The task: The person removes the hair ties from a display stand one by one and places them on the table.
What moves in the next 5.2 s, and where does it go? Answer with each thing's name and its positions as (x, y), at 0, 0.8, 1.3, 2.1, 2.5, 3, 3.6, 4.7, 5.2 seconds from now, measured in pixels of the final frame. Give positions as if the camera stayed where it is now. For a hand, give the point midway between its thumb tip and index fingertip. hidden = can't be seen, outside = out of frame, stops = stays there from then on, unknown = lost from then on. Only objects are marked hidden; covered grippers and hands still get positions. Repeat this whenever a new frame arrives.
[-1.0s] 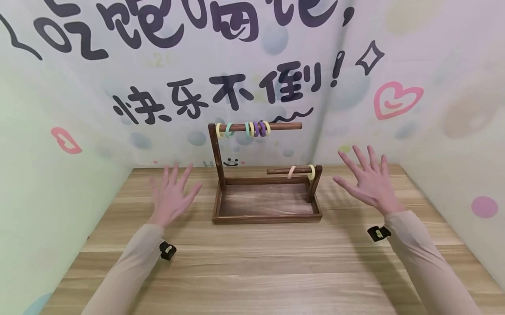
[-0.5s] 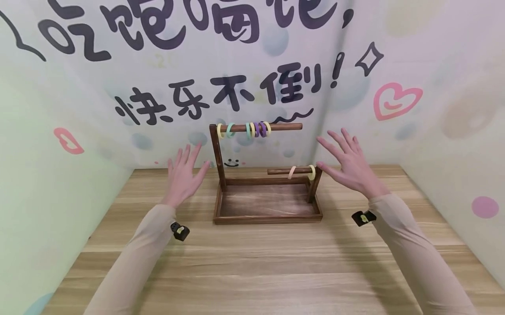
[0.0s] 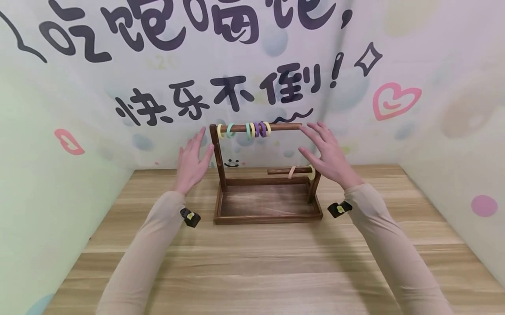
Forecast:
yellow hair tie: (268, 129) (268, 129) (268, 129) (267, 128) (266, 127) (268, 127) (276, 126) (300, 127) (307, 128)
left hand: (207, 136) (212, 122) (214, 126) stops
right hand: (299, 138) (275, 130) (268, 130) (266, 126) (263, 126) (266, 127) (273, 125) (297, 126) (306, 126)

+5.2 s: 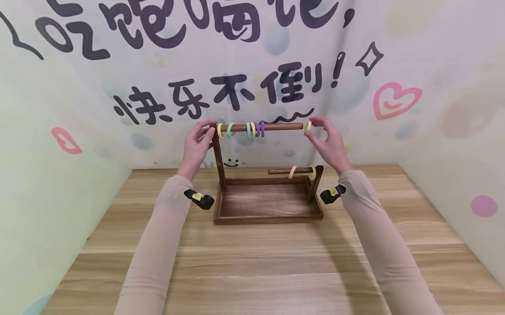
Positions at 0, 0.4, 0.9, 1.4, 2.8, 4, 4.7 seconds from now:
yellow hair tie: (308, 128) (311, 134) (312, 143) (307, 145) (274, 168) (258, 199) (246, 216)
right hand: (307, 126) (309, 133) (310, 142) (307, 146) (275, 168) (259, 199) (246, 216)

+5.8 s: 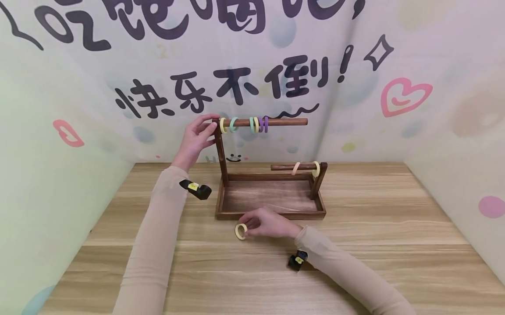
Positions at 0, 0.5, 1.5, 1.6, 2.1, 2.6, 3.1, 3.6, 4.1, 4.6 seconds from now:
right hand: (241, 230) (244, 230) (252, 218) (252, 216) (258, 201) (266, 184) (269, 165) (273, 145) (273, 128) (270, 122)

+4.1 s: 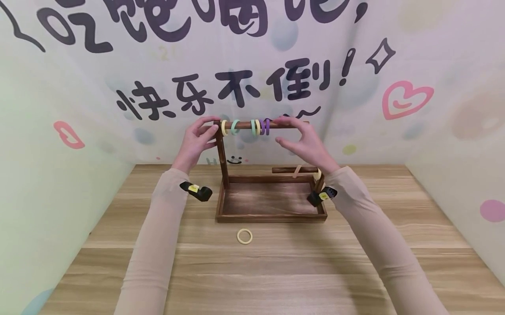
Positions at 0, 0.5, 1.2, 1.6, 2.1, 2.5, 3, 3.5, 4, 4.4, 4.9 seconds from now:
purple hair tie: (267, 127) (267, 127) (267, 126) (267, 126) (270, 123) (277, 122) (288, 123) (298, 123) (307, 123) (313, 124) (318, 132)
right hand: (275, 130) (272, 125) (265, 125) (265, 125) (268, 122) (275, 121) (286, 122) (295, 123) (305, 121) (310, 123) (315, 131)

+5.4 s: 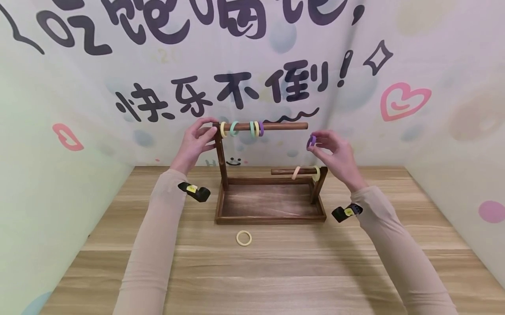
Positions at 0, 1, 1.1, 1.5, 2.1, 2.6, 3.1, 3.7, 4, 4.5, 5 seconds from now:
purple hair tie: (312, 142) (297, 158) (296, 159) (292, 165) (284, 177) (277, 191) (269, 203) (260, 222) (257, 232) stops
right hand: (309, 142) (295, 157) (294, 158) (290, 164) (283, 177) (276, 191) (268, 204) (259, 223) (256, 232) stops

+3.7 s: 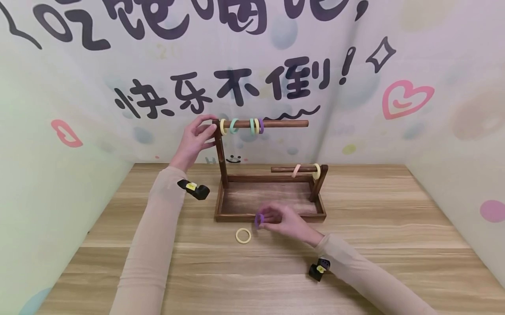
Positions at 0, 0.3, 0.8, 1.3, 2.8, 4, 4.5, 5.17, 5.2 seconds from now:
purple hair tie: (260, 220) (256, 231) (256, 232) (256, 234) (249, 237) stops
right hand: (258, 221) (255, 230) (255, 233) (255, 234) (258, 214) (267, 175) (275, 154) (271, 127) (270, 127)

